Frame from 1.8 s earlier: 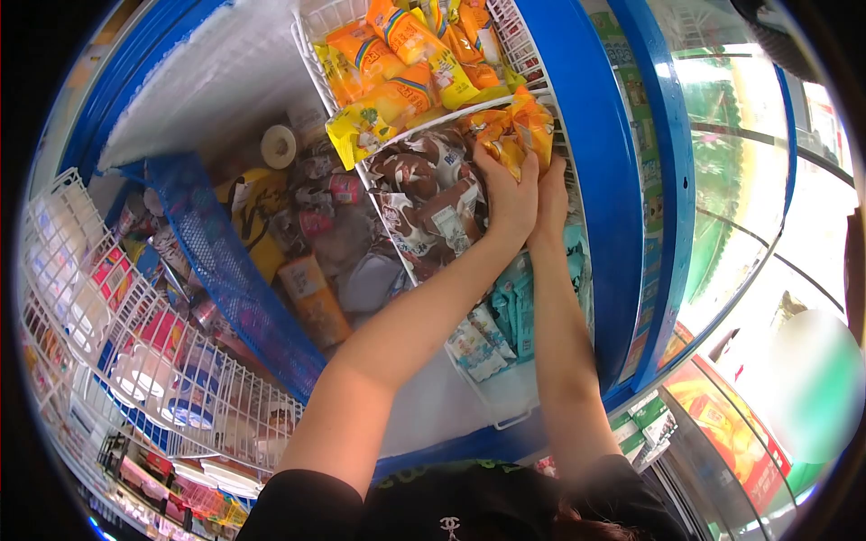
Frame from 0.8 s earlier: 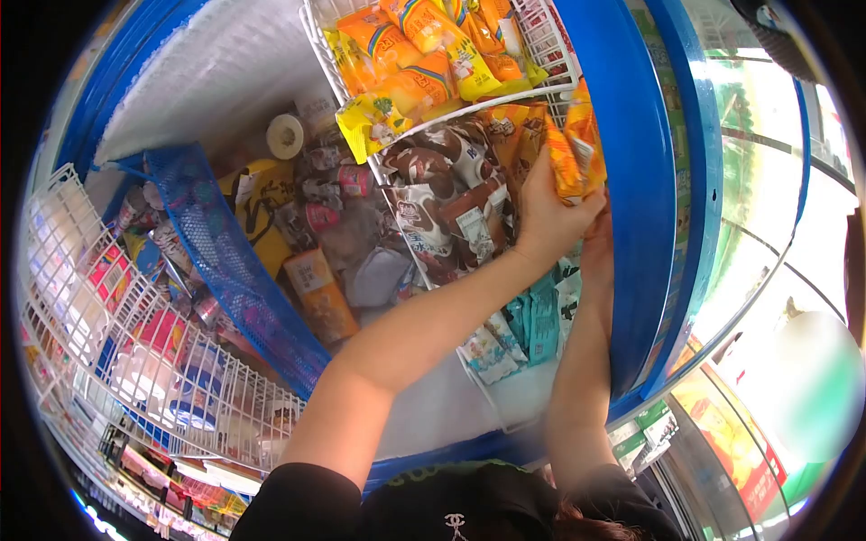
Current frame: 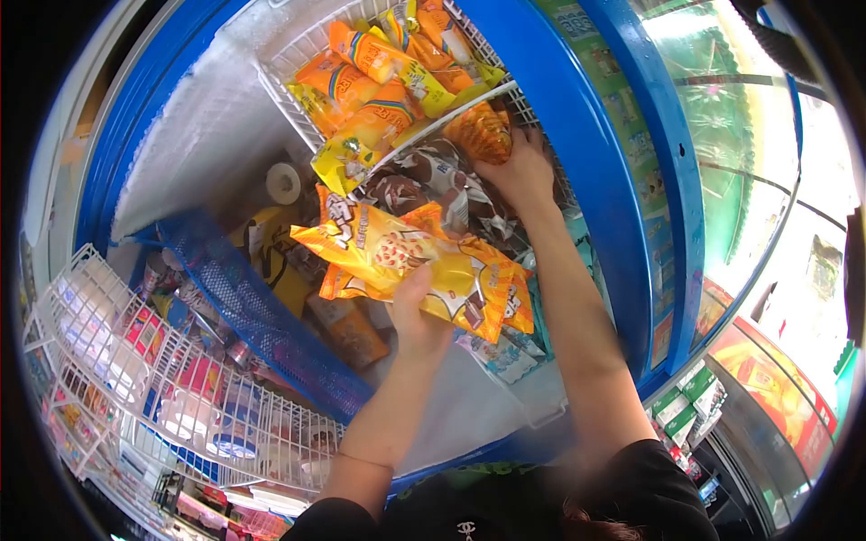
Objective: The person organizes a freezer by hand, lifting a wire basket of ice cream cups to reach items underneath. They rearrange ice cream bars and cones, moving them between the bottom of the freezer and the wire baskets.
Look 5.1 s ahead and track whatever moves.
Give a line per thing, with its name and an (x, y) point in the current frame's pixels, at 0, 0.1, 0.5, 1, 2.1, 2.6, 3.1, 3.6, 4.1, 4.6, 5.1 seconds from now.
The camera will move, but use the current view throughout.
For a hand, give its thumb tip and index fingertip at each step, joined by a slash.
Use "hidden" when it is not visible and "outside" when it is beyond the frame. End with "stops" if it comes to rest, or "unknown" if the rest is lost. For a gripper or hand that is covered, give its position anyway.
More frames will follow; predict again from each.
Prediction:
bunch of orange ice cream bars: (413, 262) (415, 258) (415, 254) (415, 254) (415, 246) (409, 249) (161, 310) (702, 301) (214, 168) (358, 92) (367, 125)
bunch of orange ice cream bars: (480, 134) (475, 130) (485, 130) (486, 117) (499, 134) (488, 190) (410, 323) (776, 243) (363, 136) (427, 61) (419, 82)
pile of brown and white ice cream bars: (440, 187) (440, 187) (440, 187) (440, 187) (440, 187) (440, 187) (440, 187) (440, 187) (440, 187) (440, 187) (459, 234)
left hand: (416, 273)/(424, 230) (417, 266)/(424, 225) (416, 263)/(426, 224) (426, 266)/(425, 227) (416, 252)/(427, 221) (421, 266)/(423, 224) (373, 339)/(382, 295) (774, 330)/(760, 258) (214, 147)/(249, 126) (330, 32)/(333, 30) (495, 188)/(493, 178)
right hand: (473, 161)/(511, 122) (472, 156)/(505, 115) (491, 151)/(510, 134) (478, 138)/(486, 124) (488, 149)/(503, 133) (470, 212)/(486, 197) (417, 456)/(424, 420) (796, 205)/(775, 171) (391, 0)/outside (491, 55)/(509, 37) (492, 157)/(517, 144)

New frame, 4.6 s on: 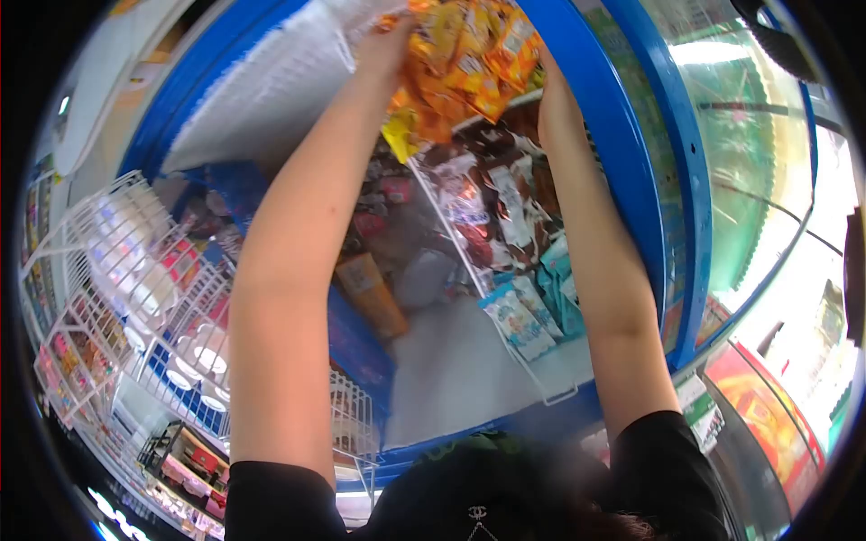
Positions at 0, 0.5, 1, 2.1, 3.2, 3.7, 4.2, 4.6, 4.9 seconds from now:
bunch of orange ice cream bars: (426, 74) (445, 97) stops
bunch of orange ice cream bars: (490, 57) (478, 74) (478, 74) (478, 74) (478, 74) (478, 74) hidden hidden hidden
orange ice cream packets: hidden (532, 123) (526, 134) outside (429, 46) stops
orange ice cream packets: hidden hidden hidden hidden hidden (536, 145) (466, 26) (442, 15) (474, 40)
pile of brown and white ice cream bars: (490, 203) (508, 214) (503, 214) hidden (519, 213) (509, 218) (497, 220) (488, 222) (503, 214)
left hand: (410, 18)/(409, 18) (535, 173)/(534, 166) (526, 186)/(519, 177) (533, 198)/(539, 177) (524, 189)/(524, 171) (524, 189)/(518, 175) (523, 182)/(521, 163) (545, 175)/(542, 154) (536, 157)/(533, 147)
right hand: (547, 59)/(561, 47) (533, 149)/(555, 141) (514, 157)/(552, 133) (419, 21)/outside (533, 141)/(530, 136) (553, 144)/(553, 141) (495, 83)/(538, 32) (450, 47)/outside (529, 148)/(528, 148)

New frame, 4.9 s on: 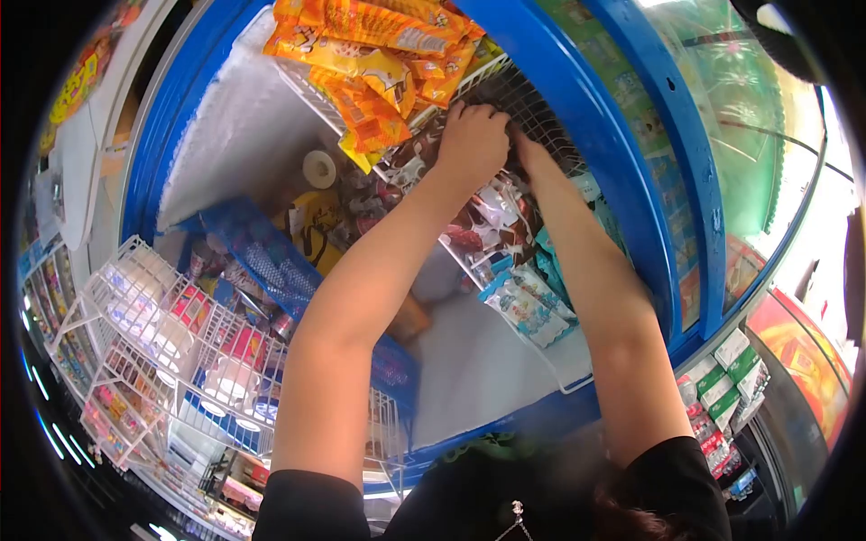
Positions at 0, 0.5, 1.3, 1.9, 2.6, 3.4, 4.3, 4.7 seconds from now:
orange ice cream bar: hidden (512, 212) (512, 212) (512, 212) (512, 212) (504, 207) (558, 217) (526, 191)
pile of brown and white ice cream bars: (474, 203) (474, 159) (464, 165) (466, 163) (461, 156) (491, 159) (464, 151) (457, 156)
left hand: (506, 132)/(502, 122) (499, 220)/(490, 161) (539, 142)/(526, 111) (506, 148)/(498, 120) (481, 216)/(484, 186) (479, 167)/(487, 140) (535, 190)/(528, 161) (497, 182)/(508, 156)
right hand: (506, 123)/(507, 122) (502, 87)/(512, 91) (532, 102)/(506, 106) (504, 92)/(497, 108) (482, 119)/(513, 84) (511, 201)/(524, 189) (583, 264)/(595, 264) (565, 222)/(569, 190)

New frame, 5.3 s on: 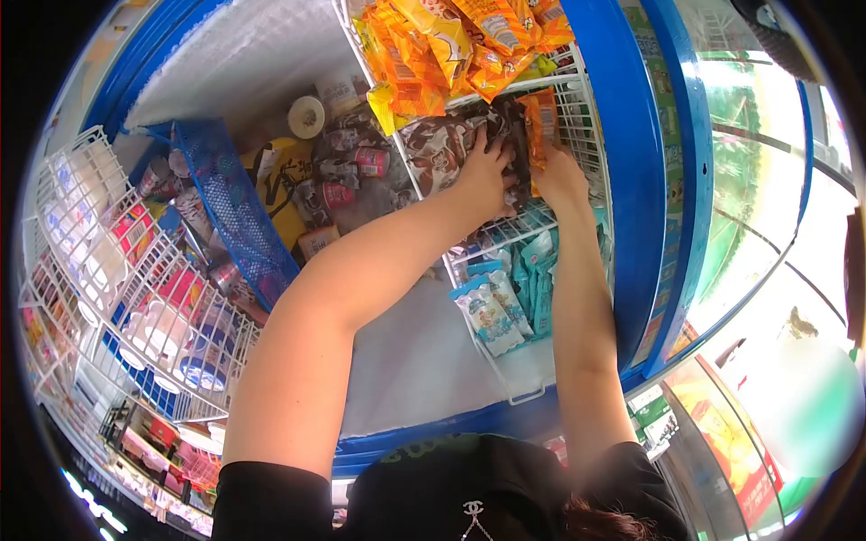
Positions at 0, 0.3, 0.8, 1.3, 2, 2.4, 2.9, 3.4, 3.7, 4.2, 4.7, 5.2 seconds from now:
orange ice cream bar: (540, 133) (537, 114) (553, 132) (581, 166) hidden hidden hidden hidden hidden hidden hidden hidden
small stack of orange ice cream bars: (494, 24) (494, 24) outside (495, 49) (543, 128) (557, 136) stops
orange ice cream bar: hidden hidden hidden hidden outside (427, 1) outside outside (367, 34) (548, 127) (538, 128) hidden
orange ice cream bar: hidden hidden hidden hidden hidden hidden outside outside (465, 183) (575, 117) (560, 109) hidden
orange ice cream bar: hidden hidden hidden hidden hidden hidden hidden hidden hidden (426, 37) (425, 9) (377, 10)
left hand: (508, 212)/(511, 179) (513, 217)/(522, 171) (431, 11)/(385, 6) (519, 89)/(461, 44) (411, 24)/outside (464, 225)/(468, 202) (443, 18)/outside (391, 20)/outside (359, 97)/(325, 62) (570, 199)/(531, 162) (457, 76)/(460, 22) (368, 38)/(366, 16)
right hand: (536, 170)/(545, 143) (529, 144)/(544, 119) (429, 35)/outside (487, 87)/(540, 46) (533, 148)/(561, 114) (485, 179)/(505, 129) (487, 164)/(519, 103) (460, 10)/outside (465, 135)/(487, 93) (551, 156)/(580, 129) (529, 137)/(557, 80) (485, 67)/(486, 51)

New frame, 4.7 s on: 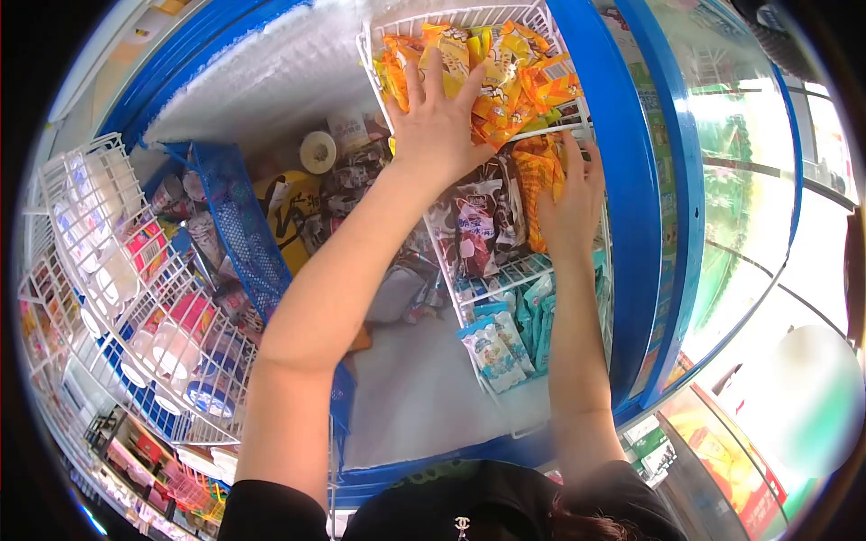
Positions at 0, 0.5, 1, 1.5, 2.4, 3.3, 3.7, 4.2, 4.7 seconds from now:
orange ice cream bar: (444, 57) (401, 55) (572, 184) (558, 161) hidden hidden hidden hidden hidden
orange ice cream bar: (501, 70) (501, 70) (501, 70) (511, 44) (535, 186) hidden hidden hidden hidden
orange ice cream bar: hidden (431, 115) (431, 115) (431, 115) (431, 115) (424, 93) (492, 144) (529, 193) (528, 196)
orange ice cream bar: hidden hidden hidden hidden (507, 83) (516, 39) (572, 162) (563, 172) hidden
orange ice cream bar: hidden hidden hidden hidden hidden hidden (474, 53) (474, 53) (540, 98)
left hand: (475, 127)/(480, 75) (397, 86)/(398, 65) (566, 286)/(567, 234) (503, 76)/(483, 36) (563, 231)/(534, 190) (450, 155)/(457, 111) (506, 228)/(520, 186) (525, 193)/(512, 176) (524, 157)/(498, 114)
right hand: (537, 186)/(565, 132) (502, 122)/(503, 106) (563, 221)/(580, 193) (544, 153)/(584, 124) (583, 233)/(593, 213) (479, 69)/(518, 33) (567, 194)/(570, 154) (547, 208)/(586, 170) (538, 104)/(552, 79)

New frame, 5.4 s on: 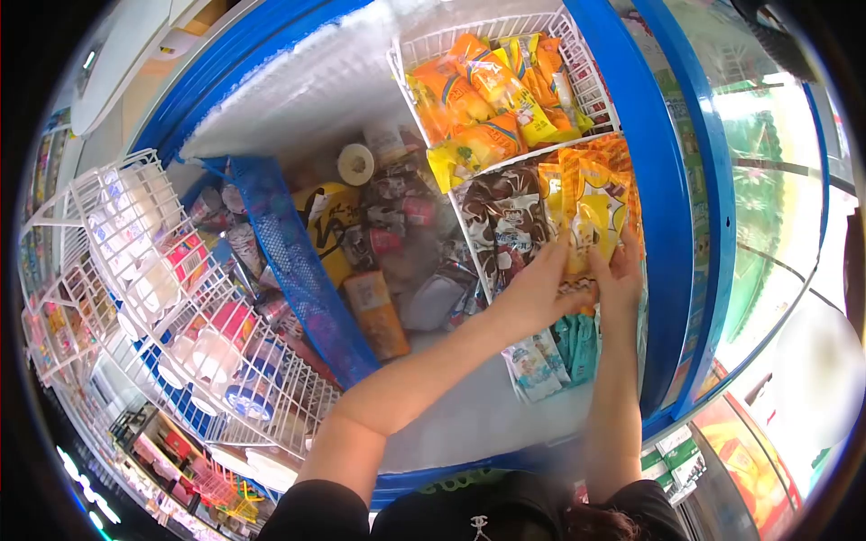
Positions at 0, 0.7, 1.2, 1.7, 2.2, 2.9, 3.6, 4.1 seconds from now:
orange ice cream bar: (598, 210) (612, 194) stops
yellow and orange popsicle: (474, 149) (450, 83) (445, 83) hidden hidden hidden hidden hidden
brown and white ice cream bar: hidden hidden hidden hidden hidden hidden (519, 209) (502, 222)
left hand: (576, 285)/(569, 248) (480, 97)/(499, 80) (477, 141)/(508, 116) (369, 282)/(366, 266) (427, 317)/(428, 318) (366, 243)/(338, 247) (538, 238)/(495, 200) (434, 239)/(411, 223)
right hand: (598, 242)/(615, 217) (625, 221)/(634, 206) (562, 233)/(599, 185) (553, 298)/(584, 246) (672, 292)/(700, 247) (691, 295)/(718, 259) (669, 300)/(697, 255) (681, 294)/(706, 253)

